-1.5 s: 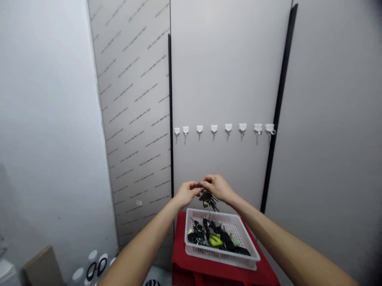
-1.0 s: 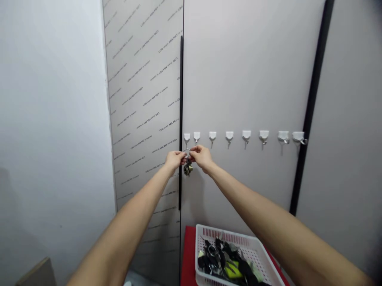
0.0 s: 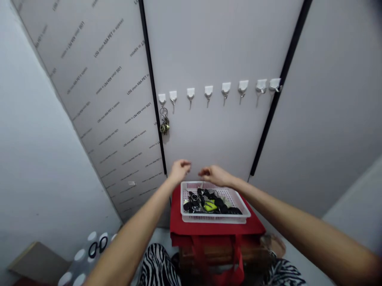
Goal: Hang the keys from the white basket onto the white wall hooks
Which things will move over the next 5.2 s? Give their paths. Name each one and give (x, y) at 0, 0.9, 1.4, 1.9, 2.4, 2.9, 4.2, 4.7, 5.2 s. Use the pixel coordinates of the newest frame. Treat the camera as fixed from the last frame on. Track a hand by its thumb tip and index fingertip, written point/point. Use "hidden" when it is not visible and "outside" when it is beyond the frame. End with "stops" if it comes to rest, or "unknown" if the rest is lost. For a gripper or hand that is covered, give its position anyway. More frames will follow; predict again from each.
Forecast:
keychain with neon yellow tag and black strap: (210, 206) (217, 202) (207, 192) (207, 181) (215, 177) (229, 187) (212, 178) (200, 174) (177, 150)
left hand: (189, 167)/(191, 164) (219, 209)/(214, 200) (203, 193)/(205, 196) (202, 179)/(201, 179) (215, 189)/(210, 186) (191, 180)/(190, 184) (216, 161)/(214, 163) (206, 155)/(209, 166) (185, 126)/(185, 127)
right hand: (201, 177)/(198, 177) (226, 183)/(221, 183) (230, 187)/(222, 186) (218, 187)/(210, 181) (218, 172)/(217, 175) (233, 179)/(230, 178) (221, 160)/(216, 157) (212, 142)/(212, 150) (181, 116)/(180, 116)

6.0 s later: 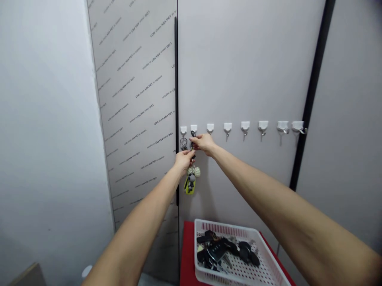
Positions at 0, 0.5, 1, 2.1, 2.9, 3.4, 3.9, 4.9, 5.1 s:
black car fob with leather loop: (217, 249) (217, 249) (217, 249) (231, 251) (224, 258) (221, 221) (211, 173) (212, 176) (214, 173)
left hand: (196, 151)/(194, 153) (197, 169)/(196, 161) (224, 262)/(221, 246) (239, 273)/(233, 253) (226, 239)/(226, 244) (225, 196)/(224, 193) (215, 158)/(217, 160) (212, 169)/(210, 163) (210, 188)/(209, 181)
right hand: (188, 139)/(191, 141) (201, 159)/(201, 158) (238, 256)/(231, 245) (243, 225)/(243, 224) (230, 247)/(227, 248) (224, 184)/(224, 192) (210, 139)/(209, 147) (209, 146)/(209, 153) (215, 164)/(213, 165)

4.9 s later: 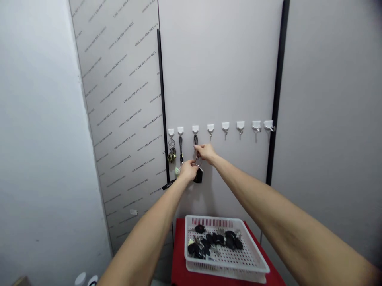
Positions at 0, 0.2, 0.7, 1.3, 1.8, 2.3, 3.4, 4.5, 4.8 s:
black keys with silver clip: hidden hidden (206, 251) (203, 250) (205, 242) (207, 230) (208, 212) (208, 157) (209, 148)
left hand: (197, 166)/(196, 161) (196, 184)/(196, 178) (199, 257)/(202, 251) (198, 253)/(201, 251) (200, 243)/(204, 236) (206, 227)/(208, 223) (198, 196)/(196, 194) (210, 153)/(209, 149) (210, 145)/(209, 141)
right hand: (194, 145)/(195, 152) (200, 161)/(199, 163) (219, 260)/(216, 256) (208, 265)/(203, 260) (204, 264)/(202, 257) (207, 237)/(201, 237) (216, 217)/(212, 213) (208, 144)/(210, 140) unknown

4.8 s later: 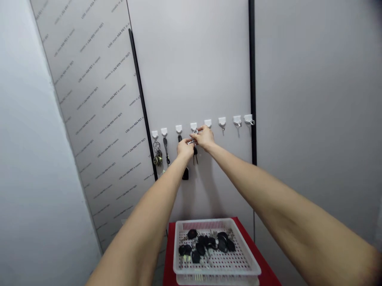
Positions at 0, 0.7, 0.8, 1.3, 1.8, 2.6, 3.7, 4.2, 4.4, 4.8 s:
black remote key with red button: (192, 234) (193, 236) (194, 236) (195, 238) (197, 231) (208, 204) (211, 145) stops
bunch of black-headed keys: (198, 253) (198, 253) (198, 253) (198, 253) (198, 253) (198, 253) (198, 253) (198, 253) (197, 266) (200, 253)
left hand: (194, 146)/(193, 142) (205, 241)/(208, 231) (205, 254)/(206, 241) (190, 247)/(196, 237) (194, 237)/(196, 237) (200, 212)/(201, 202) (206, 169)/(204, 156) unknown

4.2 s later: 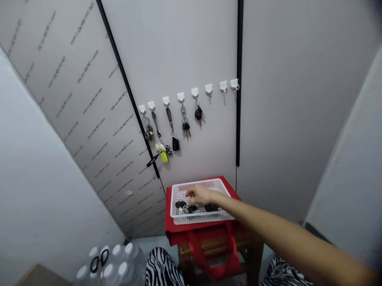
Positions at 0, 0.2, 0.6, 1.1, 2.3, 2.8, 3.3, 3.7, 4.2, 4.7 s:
bunch of black-headed keys: (192, 209) (190, 208) (192, 199) (197, 177) (202, 179) (196, 182) (205, 184) (200, 172) (210, 114) hidden
right hand: (191, 204)/(186, 197) (187, 210)/(184, 204) (190, 194)/(190, 196) (198, 172)/(201, 174) (196, 169)/(195, 171) (197, 171)/(196, 173) (205, 172)/(205, 171) (203, 165)/(199, 163) (210, 103)/(209, 108) unknown

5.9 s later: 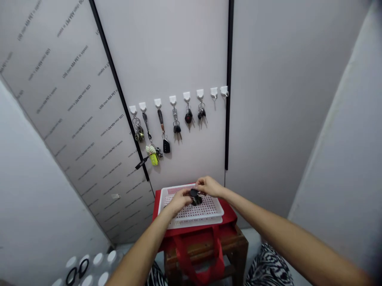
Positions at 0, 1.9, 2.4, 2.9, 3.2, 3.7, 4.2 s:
keys with large black oval heads: (195, 195) (217, 110) stops
small bunch of black-headed keys: (193, 200) (193, 200) (193, 201) (194, 195) (206, 156) (230, 93) (226, 100)
pair of black-headed keys: (169, 208) (169, 208) (177, 203) (184, 197) (189, 193) (196, 167) (197, 151)
right hand: (195, 188)/(196, 191) (213, 123)/(211, 121) (199, 197)/(192, 197) (197, 191)/(197, 194) (210, 152)/(210, 155) (231, 89)/(231, 91) (229, 96)/(229, 97)

